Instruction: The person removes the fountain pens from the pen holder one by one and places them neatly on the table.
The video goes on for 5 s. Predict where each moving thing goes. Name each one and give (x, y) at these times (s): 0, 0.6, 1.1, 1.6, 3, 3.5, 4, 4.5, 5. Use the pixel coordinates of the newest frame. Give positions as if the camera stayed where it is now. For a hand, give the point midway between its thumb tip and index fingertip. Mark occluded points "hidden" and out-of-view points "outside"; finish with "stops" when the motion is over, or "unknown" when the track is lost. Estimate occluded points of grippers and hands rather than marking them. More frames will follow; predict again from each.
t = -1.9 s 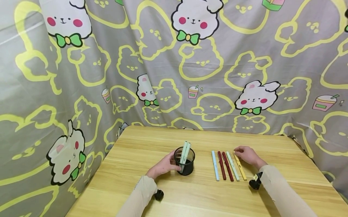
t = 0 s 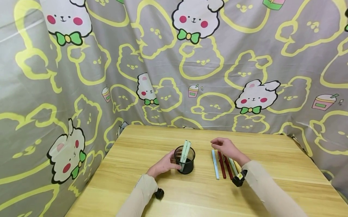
light green fountain pen: (186, 155) (186, 155) (186, 155) (186, 155) (186, 155) (187, 156) (191, 152) (197, 144) (209, 141)
right hand: (212, 145) (196, 146) (193, 143) (191, 143) (191, 145) (192, 147) (196, 140) (202, 133) (215, 129)

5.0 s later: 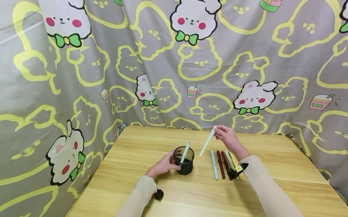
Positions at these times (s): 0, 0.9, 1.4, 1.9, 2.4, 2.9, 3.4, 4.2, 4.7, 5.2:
light green fountain pen: (208, 142) (232, 152) (241, 156) (243, 161) (243, 163) (242, 164) (242, 165) (243, 166) (242, 166) (245, 166)
right hand: (214, 129) (235, 138) (242, 142) (242, 147) (242, 148) (240, 150) (239, 152) stops

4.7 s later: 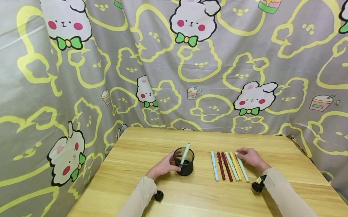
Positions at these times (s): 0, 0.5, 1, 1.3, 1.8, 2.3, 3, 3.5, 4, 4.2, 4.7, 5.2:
light green fountain pen: (242, 167) (246, 167) (245, 167) (243, 166) (240, 165) (240, 166) (239, 165) (235, 162) stops
right hand: (238, 155) (238, 155) (239, 155) (239, 155) (238, 154) (238, 155) (239, 155) (239, 155) (232, 147) (227, 145) (211, 144) (198, 145)

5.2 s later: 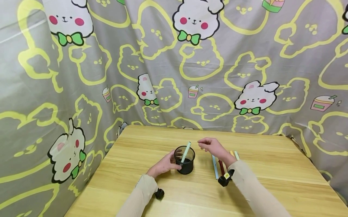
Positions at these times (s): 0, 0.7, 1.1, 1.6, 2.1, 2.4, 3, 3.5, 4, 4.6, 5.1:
light green fountain pen: (185, 154) (185, 154) (185, 154) (185, 154) (186, 155) (186, 155) (189, 153) (192, 148) (194, 145) (206, 144) (220, 147)
right hand: (199, 144) (194, 143) (190, 144) (190, 144) (190, 145) (191, 146) (193, 142) (197, 136) (201, 132) (212, 131) (226, 133)

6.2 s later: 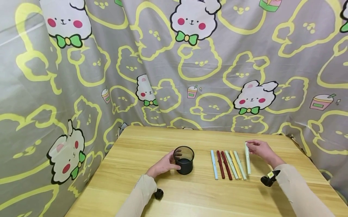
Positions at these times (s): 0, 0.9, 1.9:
right hand: (247, 143) (244, 151) (244, 153)

